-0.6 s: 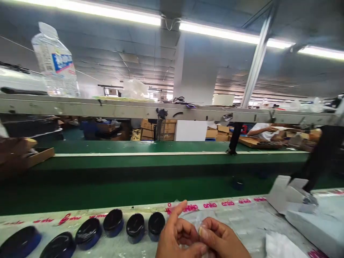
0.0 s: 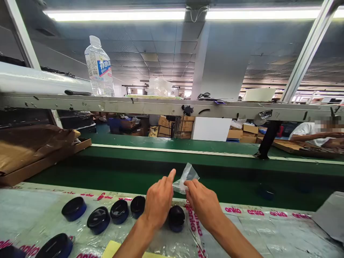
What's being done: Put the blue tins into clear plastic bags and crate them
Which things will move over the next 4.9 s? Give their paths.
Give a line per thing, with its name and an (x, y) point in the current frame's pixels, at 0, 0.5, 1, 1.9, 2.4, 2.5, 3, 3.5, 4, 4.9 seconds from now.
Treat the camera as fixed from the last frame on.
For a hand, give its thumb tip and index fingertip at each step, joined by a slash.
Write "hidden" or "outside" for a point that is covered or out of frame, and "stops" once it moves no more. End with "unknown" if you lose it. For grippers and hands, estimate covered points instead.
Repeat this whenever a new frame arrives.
blue tin with black lid: (176, 218) (176, 218) (178, 224) (181, 218) (182, 211) (182, 207) (186, 214) (182, 207) (184, 214) (187, 221)
clear plastic bag: (185, 179) (179, 198) (180, 210) (184, 210) (186, 203) (184, 201) (185, 212) (183, 203) (184, 212) (189, 226)
small clear sticker: hidden hidden hidden hidden hidden hidden (169, 183) (167, 183) (177, 191) (172, 191)
left hand: (167, 187)/(174, 172) (164, 209)/(173, 191) (161, 221)/(175, 201) (166, 223)/(175, 197) (171, 212)/(174, 184) (171, 208)/(173, 181) (170, 204)/(176, 185) (172, 204)/(173, 184) (182, 225)/(181, 187) (188, 209)/(180, 192)
right hand: (190, 192)/(184, 193) (189, 215)/(184, 219) (193, 231)/(186, 234) (191, 229)/(182, 222) (189, 224)/(189, 224) (188, 215)/(190, 220) (198, 203)/(191, 203) (188, 223)/(180, 220) (187, 231)/(187, 223) unknown

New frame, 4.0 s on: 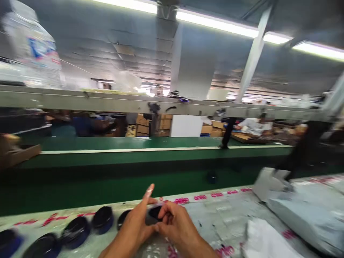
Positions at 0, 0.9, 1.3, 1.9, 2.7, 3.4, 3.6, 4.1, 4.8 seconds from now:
blue tin with black lid: (124, 220) (124, 220) (124, 220) (124, 220) (124, 220) (124, 220) (124, 220) (125, 241) (125, 245)
clear plastic bag: (156, 211) (162, 222) stops
clear plastic bag: hidden hidden outside (235, 234) (128, 194) (126, 207) (128, 208) (128, 218) (131, 226)
small clear sticker: (149, 191) (141, 194) (143, 202) (165, 205) hidden hidden hidden hidden hidden
left hand: (153, 225)/(154, 187) (156, 209)/(150, 193) (154, 217)/(153, 202) (178, 229)/(176, 204) (110, 203)/(115, 185) (110, 225)/(118, 198) (111, 227)/(118, 203) (111, 235)/(119, 216) (109, 243)/(120, 225)

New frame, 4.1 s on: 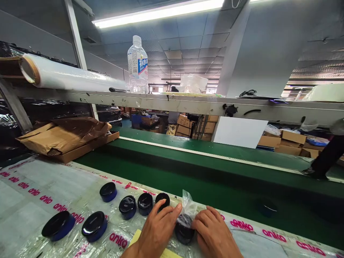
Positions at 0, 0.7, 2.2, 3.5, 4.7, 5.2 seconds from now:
blue tin with black lid: (184, 229) (184, 234) (187, 221) hidden hidden hidden
clear plastic bag: (187, 210) (189, 219) (186, 215) hidden hidden hidden
clear plastic bag: hidden hidden hidden hidden outside (224, 218)
left hand: (174, 217)/(182, 205) (171, 223)/(180, 213) (171, 221)/(172, 188) unknown
right hand: (201, 227)/(192, 230) (201, 233)/(193, 241) (205, 226)/(197, 224) outside outside (222, 219)/(223, 223)

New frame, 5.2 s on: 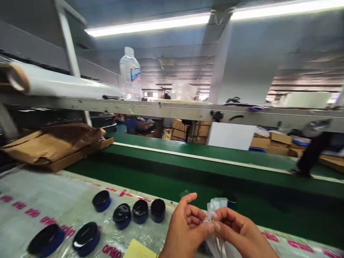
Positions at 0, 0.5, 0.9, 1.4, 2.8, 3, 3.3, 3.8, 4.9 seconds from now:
clear plastic bag: (216, 222) (163, 208) (151, 207) (141, 224) (154, 197) (151, 194) (151, 193) (151, 198) (157, 208)
small clear sticker: (185, 194) (125, 190) (130, 188) (131, 189) hidden hidden hidden hidden hidden
left hand: (215, 229)/(198, 199) (137, 200)/(136, 189) (134, 202)/(138, 184) (146, 202)/(143, 189) (148, 203)/(156, 192) (147, 206)/(155, 195) (144, 203)/(154, 190) (145, 211)/(155, 200) (145, 219)/(153, 206)
right hand: (213, 224)/(216, 228) (179, 195)/(181, 198) (158, 191)/(160, 195) (142, 202)/(143, 208) (164, 201)/(165, 204) (169, 203)/(165, 205) (162, 201)/(164, 200) (170, 207)/(165, 210) (173, 210)/(169, 213)

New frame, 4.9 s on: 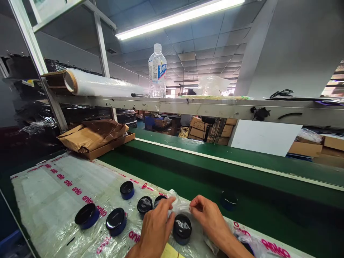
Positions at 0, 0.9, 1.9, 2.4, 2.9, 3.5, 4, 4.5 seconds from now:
clear plastic bag: (179, 204) (181, 210) (179, 217) (183, 210) (183, 208) (182, 212) (179, 199) (174, 193)
small clear sticker: hidden hidden (168, 187) (170, 185) (163, 202) (165, 184) hidden hidden
left hand: (168, 212)/(175, 200) (174, 209)/(179, 199) (178, 201)/(179, 193) (176, 201)/(179, 190) (176, 212)/(176, 204) (178, 201)/(173, 189) (172, 199)/(172, 200) (168, 205)/(172, 202)
right hand: (195, 208)/(191, 210) (189, 204)/(186, 206) (188, 203)/(180, 202) (194, 206)/(183, 187) (195, 192)/(191, 187) (190, 196)/(182, 185) (189, 196)/(186, 198) (188, 196)/(182, 195)

